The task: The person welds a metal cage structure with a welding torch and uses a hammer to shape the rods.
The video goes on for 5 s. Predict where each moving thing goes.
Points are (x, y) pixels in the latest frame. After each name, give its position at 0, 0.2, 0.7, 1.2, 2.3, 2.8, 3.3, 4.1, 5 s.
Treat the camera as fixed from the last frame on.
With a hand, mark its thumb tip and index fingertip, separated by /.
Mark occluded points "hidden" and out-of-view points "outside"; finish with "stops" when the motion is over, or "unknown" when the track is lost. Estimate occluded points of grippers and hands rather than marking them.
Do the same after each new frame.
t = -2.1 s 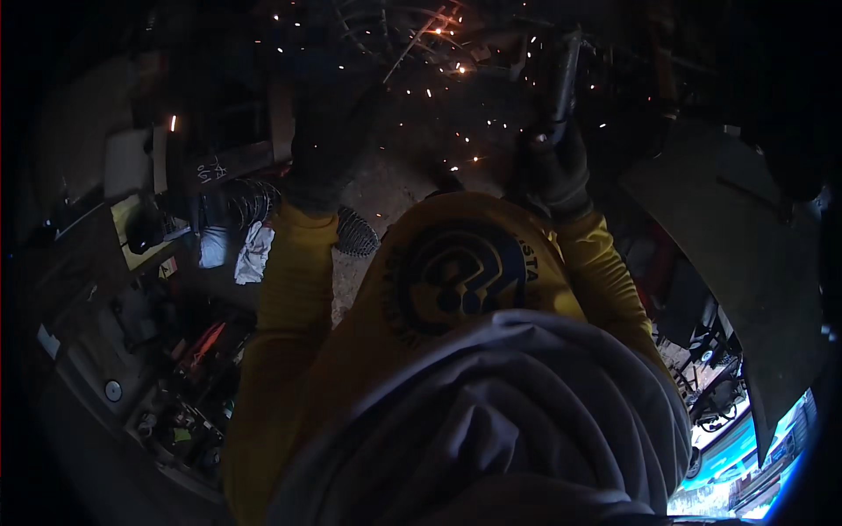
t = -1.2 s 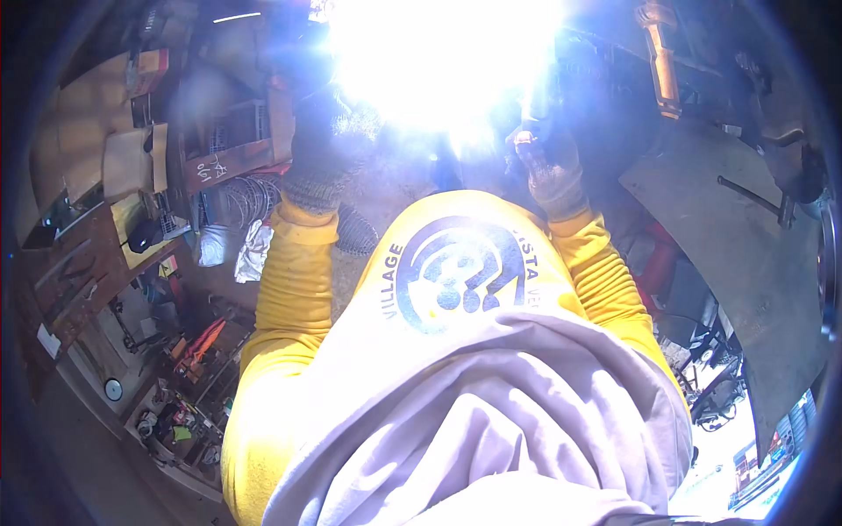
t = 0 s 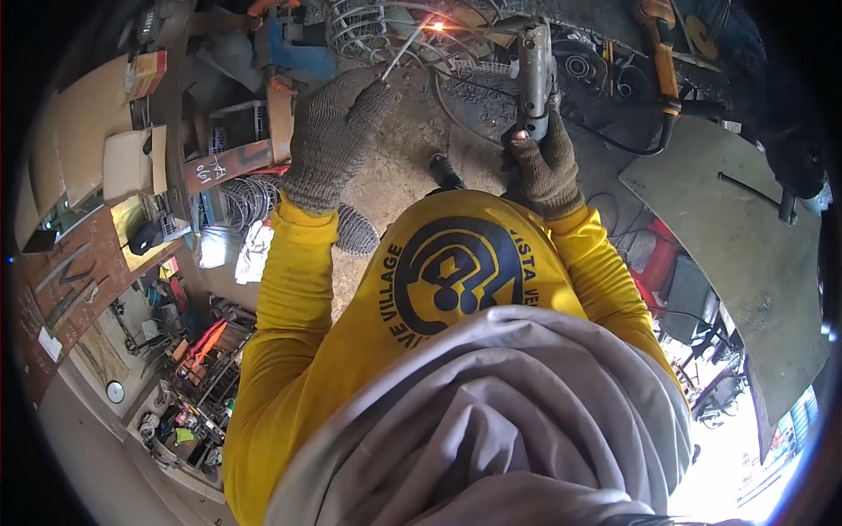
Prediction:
welding torch (electrode holder) with cable: (535, 79) (540, 78) (551, 78) (542, 80) (548, 80) (532, 83) (528, 85) (820, 243) (804, 214)
thin metal rod: (401, 53) (402, 53) (402, 53) (402, 56) hidden (400, 55) (396, 54) (391, 53) (383, 52)
left hand: (389, 103)/(378, 79) (374, 108)/(365, 84) (376, 105)/(373, 82) (391, 94)/(387, 77) (369, 101)/(365, 74) (390, 91)/(387, 70) (369, 109)/(363, 81) (375, 85)/(376, 68) (365, 89)/(365, 76)
right hand: (517, 134)/(520, 112) (521, 140)/(528, 122) (532, 138)/(533, 118) (519, 132)/(541, 91) (529, 145)/(533, 115) (511, 134)/(545, 90) (505, 136)/(519, 97) (792, 209)/(780, 193) (805, 183)/(802, 197)

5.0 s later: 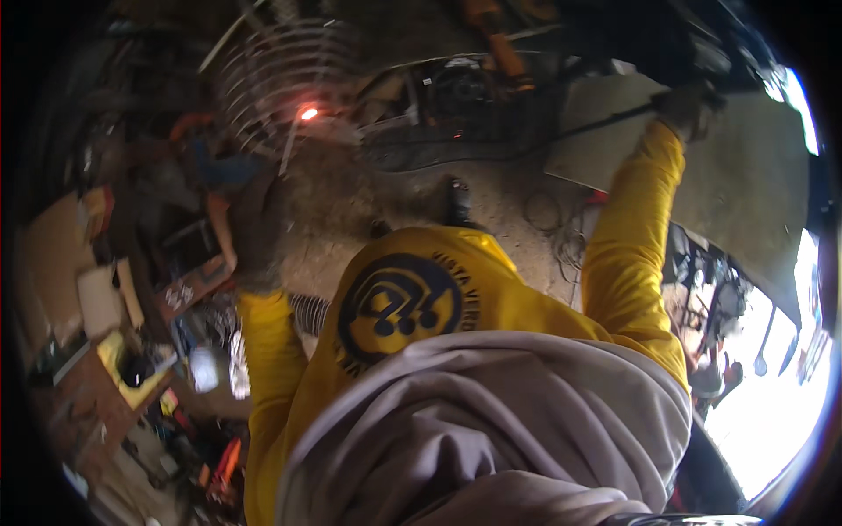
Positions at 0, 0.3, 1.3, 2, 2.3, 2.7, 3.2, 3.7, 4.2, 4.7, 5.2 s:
welding torch (electrode holder) with cable: (704, 97) (706, 93) (647, 102) stops
thin metal rod: (288, 147) (294, 143) (289, 144) (288, 142) (286, 143) (283, 141) (286, 143) (283, 140) (280, 136) (263, 177) (282, 164)
left hand: (284, 182)/(281, 172) (291, 180)/(284, 169) (289, 189)/(279, 176) (288, 189)/(279, 176) (286, 189)/(280, 181) (280, 188)/(272, 180) (278, 193)/(275, 179) (279, 186)/(275, 181) (275, 181)/(266, 174) (252, 227)/(251, 217) (277, 213)/(269, 199)
right hand: (692, 69)/(699, 85) (686, 80)/(706, 104) (364, 116)/(334, 120) (352, 119)/(323, 114) (347, 122)/(323, 118) (335, 132)/(313, 131) (325, 143)/(317, 136) (384, 134)/(357, 131) (403, 172)/(382, 170) (403, 167)/(384, 171) (417, 191)/(405, 192)

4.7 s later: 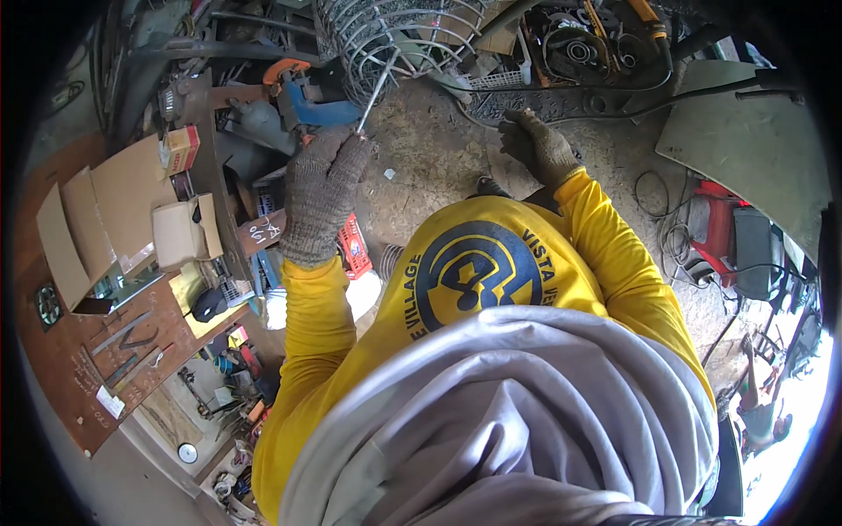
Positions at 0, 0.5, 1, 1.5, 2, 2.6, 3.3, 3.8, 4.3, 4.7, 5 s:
thin metal rod: (378, 92) (401, 81) (402, 65) (400, 66) (412, 68) (411, 66) (418, 65) (401, 76) (408, 74) (416, 67) (415, 68)
left hand: (362, 143)/(360, 135) (392, 131)/(383, 118) (404, 107)/(391, 97) (400, 104)/(388, 91) (419, 110)/(405, 83) (424, 108)/(407, 89) (426, 104)/(410, 85) (412, 104)/(402, 91) (416, 105)/(409, 90) (425, 101)/(412, 84) (426, 102)/(410, 86)
right hand: (526, 111)/(505, 115) (542, 138)/(527, 139) (557, 138)/(542, 139) (486, 73)/(456, 82) (453, 62)/(437, 66) (457, 58)/(432, 68) (669, 109)/(656, 99) unknown

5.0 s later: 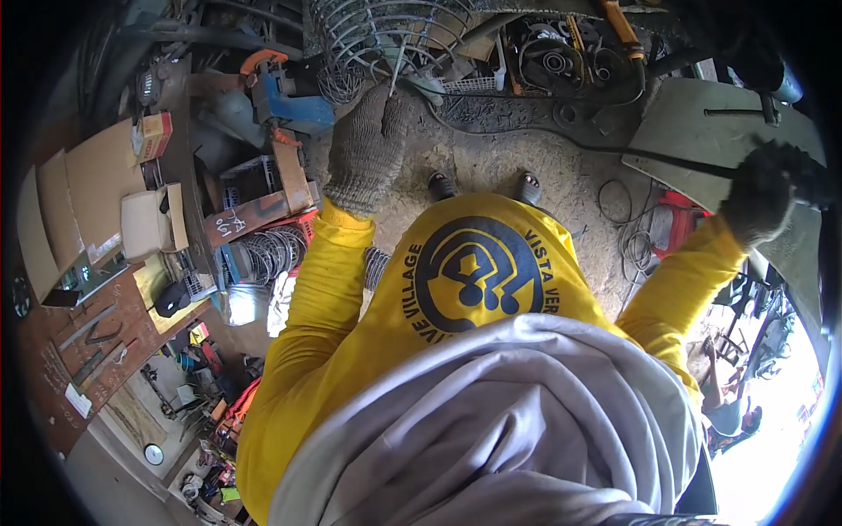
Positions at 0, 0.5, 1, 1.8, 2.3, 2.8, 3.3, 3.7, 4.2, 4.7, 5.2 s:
welding torch (electrode holder) with cable: (792, 171) (628, 123) (542, 97) (502, 93) (495, 90) (507, 93) (518, 96) (497, 92) (495, 95) (511, 93) (493, 94)
left hand: (405, 102)/(391, 86) (399, 101)/(391, 93) (399, 102)/(389, 97) (406, 106)/(389, 96) (407, 106)/(389, 97) (409, 116)/(392, 98) (404, 133)/(395, 108) (404, 107)/(395, 96) (401, 129)/(384, 104) (400, 119)/(396, 98) (409, 104)/(396, 98)
right hand: (788, 177)/(788, 152) (579, 166)/(582, 135) (518, 150)/(516, 128) (488, 143)/(487, 125) (484, 143)/(484, 125) (481, 143)/(481, 127) (491, 145)/(491, 122) (481, 146)/(478, 120) stops

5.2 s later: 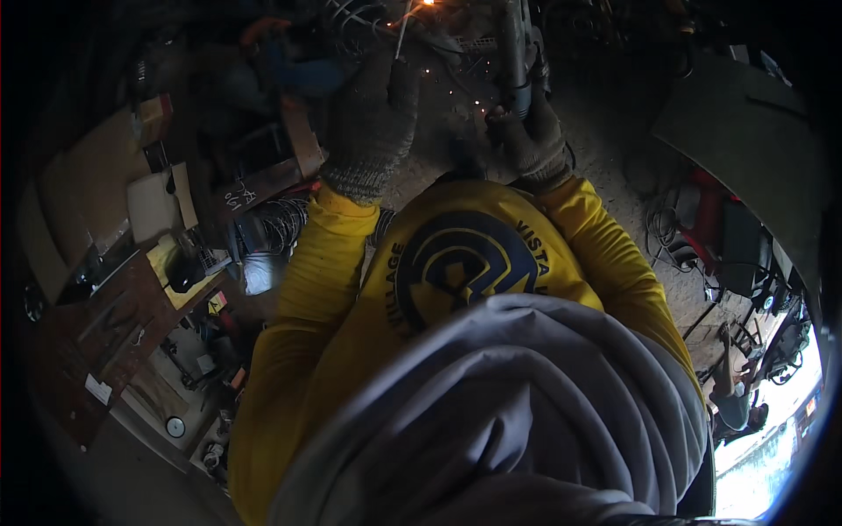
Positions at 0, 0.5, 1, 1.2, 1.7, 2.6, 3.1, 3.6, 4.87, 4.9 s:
left hand: (416, 67)/(401, 61) (409, 80)/(394, 64) (401, 79)/(389, 58) (403, 78)/(391, 56) (404, 68)/(395, 46) (385, 103)/(378, 79) (410, 72)/(399, 39) (406, 73)/(399, 53) (400, 67)/(393, 49) (397, 67)/(392, 60)
right hand: (500, 110)/(501, 84) (498, 112)/(500, 82) (499, 113)/(504, 81) (499, 112)/(502, 81) (491, 110)/(495, 83) (497, 109)/(504, 82) (495, 106)/(504, 78) (486, 99)/(488, 75) unknown

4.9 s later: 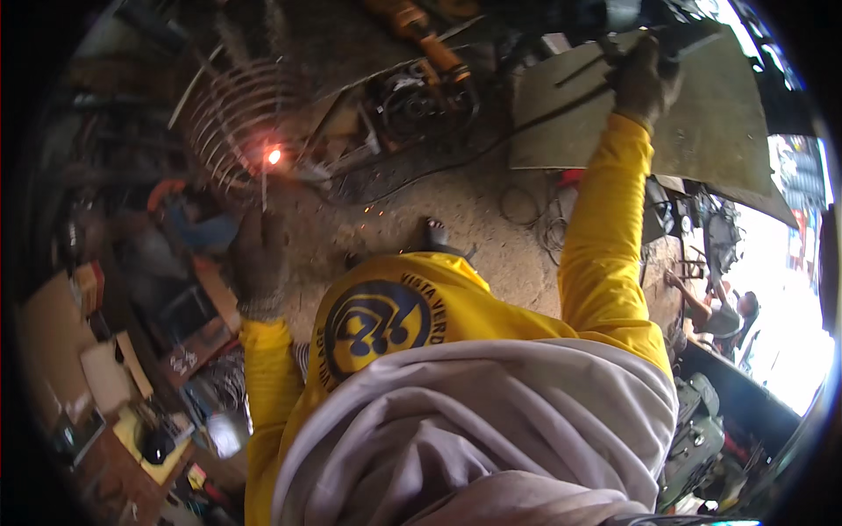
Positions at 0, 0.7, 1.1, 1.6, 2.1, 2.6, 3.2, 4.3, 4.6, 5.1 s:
welding torch (electrode holder) with cable: (668, 50) (634, 36) (627, 39) (576, 45) (576, 45) (576, 45) (576, 45) hidden hidden hidden
thin metal rod: (264, 188) (268, 185) (271, 181) (264, 187) (268, 183) (256, 209) (204, 269) (198, 48) (193, 47) (187, 47)
metal hammer: hidden hidden hidden hidden hidden hidden hidden (371, 184) (324, 186) (331, 197)
left hand: (274, 213)/(270, 208) (277, 215)/(269, 211) (281, 214)/(269, 205) (274, 219)/(270, 217) (276, 215)/(276, 221) (263, 239)/(257, 231) (208, 299)/(212, 300) (204, 79)/(203, 75) (197, 79)/(198, 76) (191, 95)/(189, 78)
right hand: (640, 39)/(646, 46) (607, 35)/(627, 50) (599, 33)/(629, 46) (349, 166)/(342, 163) (457, 5)/(472, 1) (264, 49)/(258, 29) (205, 89)/(218, 69) (341, 221)/(347, 209) (311, 222)/(326, 207) (308, 226)/(325, 209)

